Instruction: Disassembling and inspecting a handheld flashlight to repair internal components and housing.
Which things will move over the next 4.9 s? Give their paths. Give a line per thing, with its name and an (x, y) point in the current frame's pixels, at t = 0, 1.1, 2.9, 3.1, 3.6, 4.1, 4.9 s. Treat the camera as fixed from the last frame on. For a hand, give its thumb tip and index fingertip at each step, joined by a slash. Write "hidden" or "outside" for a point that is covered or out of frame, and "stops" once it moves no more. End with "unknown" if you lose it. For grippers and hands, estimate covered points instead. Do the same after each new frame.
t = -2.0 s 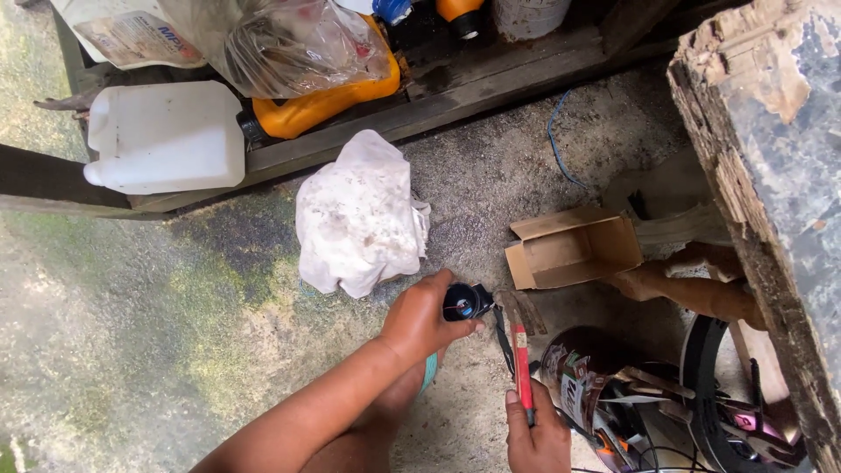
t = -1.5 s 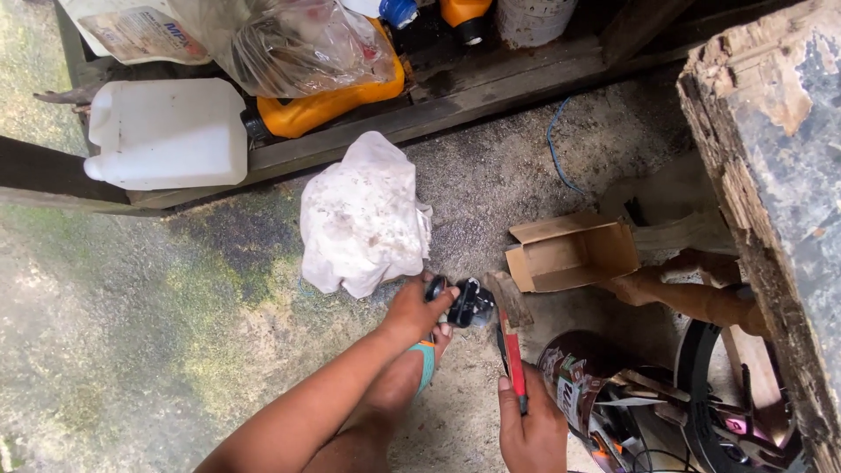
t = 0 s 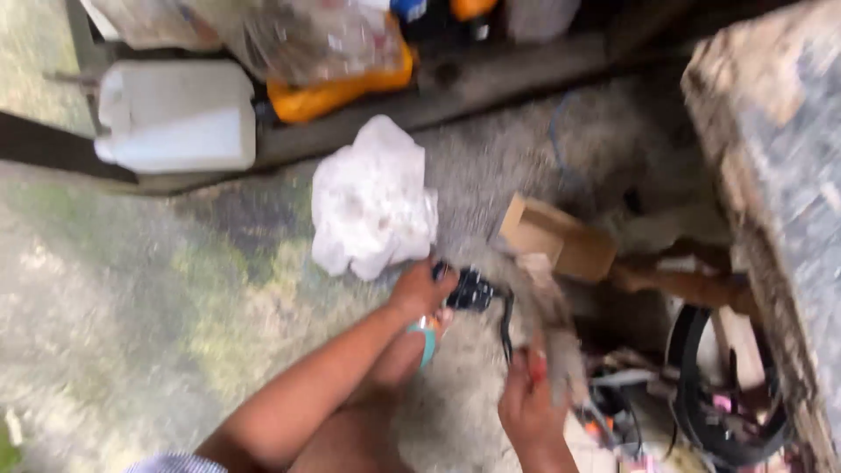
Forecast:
black headlamp flashlight: (464, 289) (463, 293) (494, 332) (529, 379) outside hidden hidden
red-handled claw hammer: (541, 328) (518, 330) (492, 439) stops
left hand: (454, 281)/(445, 275) (455, 281)/(444, 270) (469, 314)/(470, 298) (501, 353)/(506, 321) unknown
right hand: (513, 365)/(531, 352) (514, 364)/(529, 364) (495, 467)/(500, 442) (506, 445)/(533, 402) outside unknown

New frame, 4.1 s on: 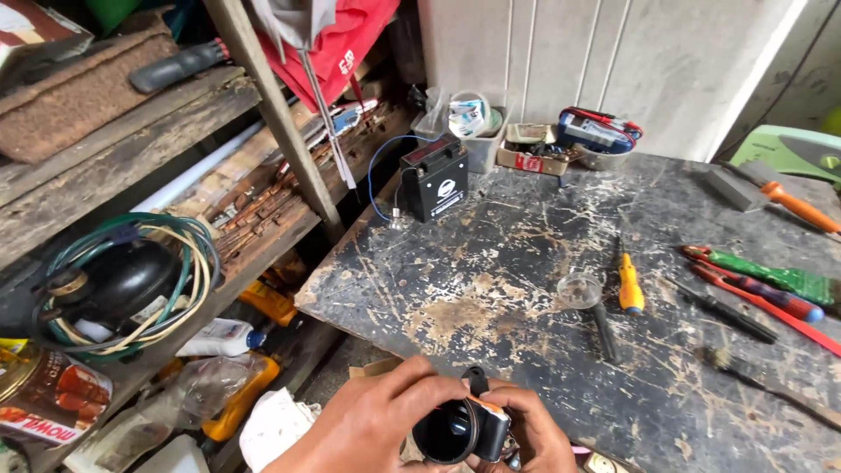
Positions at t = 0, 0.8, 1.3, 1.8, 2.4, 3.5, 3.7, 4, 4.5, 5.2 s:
black headlamp flashlight: (460, 427) (463, 414) (469, 427) (486, 444) (474, 445) (461, 446) (465, 450) (461, 453) (459, 445) (443, 419)
orange plastic clip: (491, 407) (484, 413) (486, 424) (496, 417) hidden hidden hidden hidden hidden hidden
left hand: (470, 465)/(470, 388) outside/(482, 440) outside/(484, 457) outside/(510, 433) (453, 469)/(486, 394) (434, 469)/(479, 394) (434, 465)/(483, 401) (422, 459)/(474, 396) (423, 463)/(471, 389) (428, 446)/(447, 374)
right hand: (472, 447)/(480, 394) (487, 433)/(482, 408) (498, 447)/(496, 429) (503, 429)/(492, 407) (477, 432)/(466, 404) (472, 436)/(468, 406) (468, 436)/(460, 411) (463, 437)/(457, 410) (471, 432)/(465, 404) (486, 423)/(474, 405)

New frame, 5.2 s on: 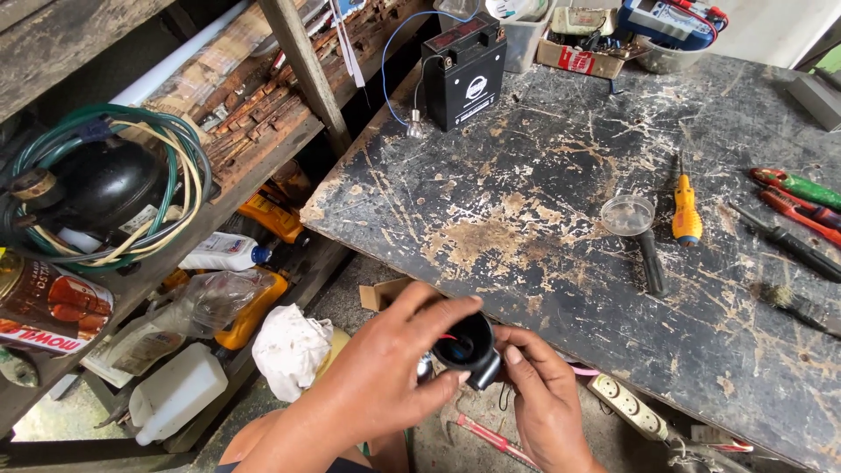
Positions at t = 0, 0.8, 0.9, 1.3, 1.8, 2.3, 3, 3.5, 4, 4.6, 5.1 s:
black headlamp flashlight: (467, 348) (465, 355) (467, 354) (477, 366) (484, 369) (484, 340) (490, 343) (493, 337) (493, 335) (488, 333) (481, 328)
orange plastic clip: hidden hidden hidden hidden hidden (517, 330) (512, 357) (511, 351) (510, 353) (507, 358) (500, 355)
left hand: (454, 377)/(477, 302) (467, 344)/(436, 333) (472, 345)/(439, 331) (489, 357)/(459, 334) (495, 364)/(457, 344) (484, 398)/(482, 304) (467, 383)/(488, 332) (460, 380)/(489, 331) (457, 379)/(488, 329) (452, 365)/(477, 319) (461, 356)/(470, 310)
right hand: (510, 352)/(497, 333) (506, 355)/(501, 321) (508, 353)/(501, 324) (504, 358)/(494, 329) (536, 335)/(501, 342) (495, 384)/(519, 333) (499, 377)/(521, 312) (498, 370)/(510, 325) (498, 367)/(512, 330) (516, 358)/(521, 354) (509, 363)/(517, 361)

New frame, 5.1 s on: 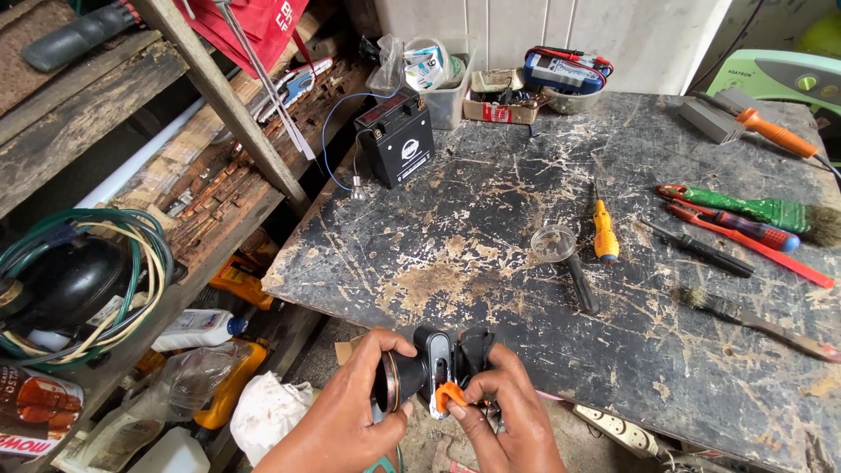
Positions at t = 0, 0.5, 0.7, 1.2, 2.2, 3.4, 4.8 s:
black headlamp flashlight: (426, 372) (436, 386) (433, 395) (450, 386) (488, 350) (428, 326) (530, 294)
orange plastic clip: (449, 395) (448, 416) (455, 425) (476, 453) (511, 402) (638, 359) (667, 301)
left hand: (406, 402)/(412, 357) (424, 427)/(435, 379) (436, 415)/(433, 385) (441, 383)/(440, 357) (489, 358)/(474, 333) (431, 313)/(422, 322) (508, 246)/(511, 277)
right hand: (458, 402)/(466, 399) (462, 418)/(461, 397) (456, 433)/(458, 419) outside (517, 414)/(532, 416) (616, 336)/(616, 338) (553, 299)/(543, 238)

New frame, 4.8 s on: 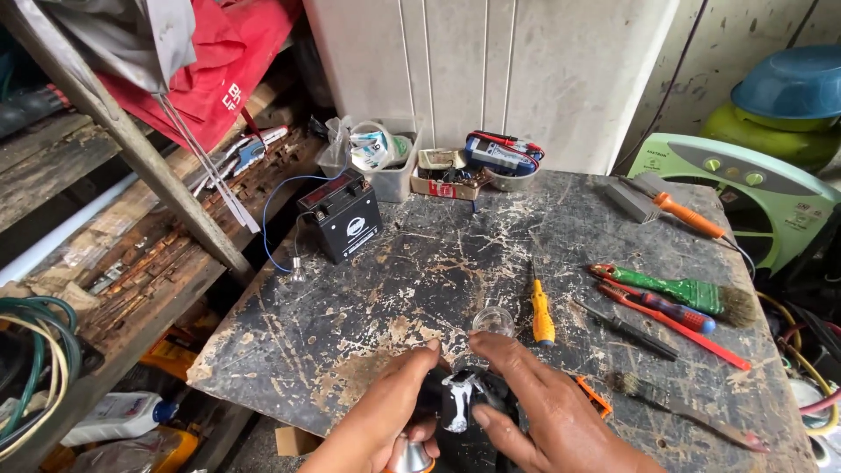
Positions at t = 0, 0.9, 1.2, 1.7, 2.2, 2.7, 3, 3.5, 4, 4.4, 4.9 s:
black headlamp flashlight: (457, 401) (446, 395) (447, 398) (447, 394) (465, 375) (464, 381) (457, 382) (448, 386) (445, 376) stops
left hand: (439, 343)/(443, 375) (435, 371)/(466, 412) (439, 370)/(461, 418) (432, 364)/(462, 414) (430, 351)/(479, 384) (431, 384)/(449, 376) (440, 412)/(443, 374) (409, 371)/(440, 403) (438, 434)/(432, 375) (428, 426)/(438, 376) (425, 424)/(435, 376)
right hand: (475, 414)/(468, 343) (489, 367)/(468, 350) (482, 358)/(475, 380) (486, 353)/(472, 371) (499, 331)/(498, 359) (505, 346)/(483, 348) (502, 354)/(475, 335) (480, 361)/(468, 358) (469, 403)/(465, 336) stops

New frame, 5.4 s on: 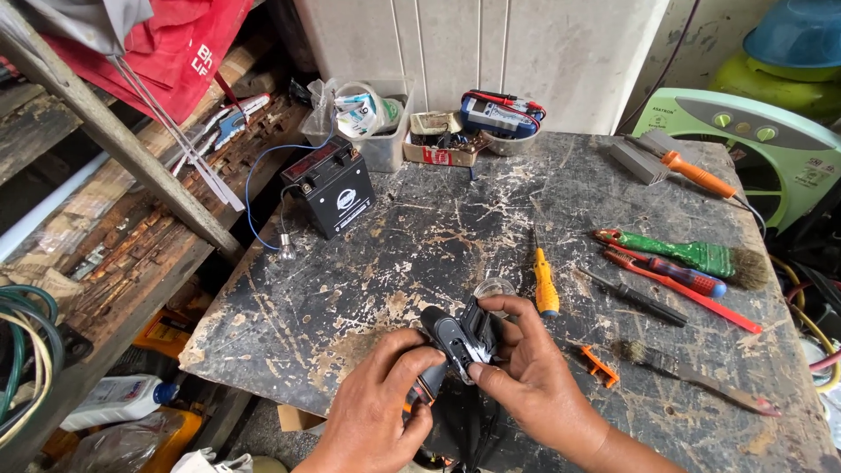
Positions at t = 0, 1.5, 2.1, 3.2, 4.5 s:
black headlamp flashlight: (449, 348) (427, 346) (432, 375) (433, 375) (411, 353)
yellow-handled screwdriver: (544, 282) (544, 282) (544, 282) (544, 282) (536, 304)
black-handled screwdriver: hidden (519, 336) (514, 338) (530, 385) hidden
left hand: (424, 403)/(440, 356) (432, 377)/(423, 339) (441, 409)/(422, 368) (449, 428)/(421, 369) (415, 404)/(410, 332)
right hand: (471, 363)/(478, 308) (641, 334)/(626, 330) (536, 351)/(508, 345) (585, 275)/(573, 272) (458, 336)/(462, 335)

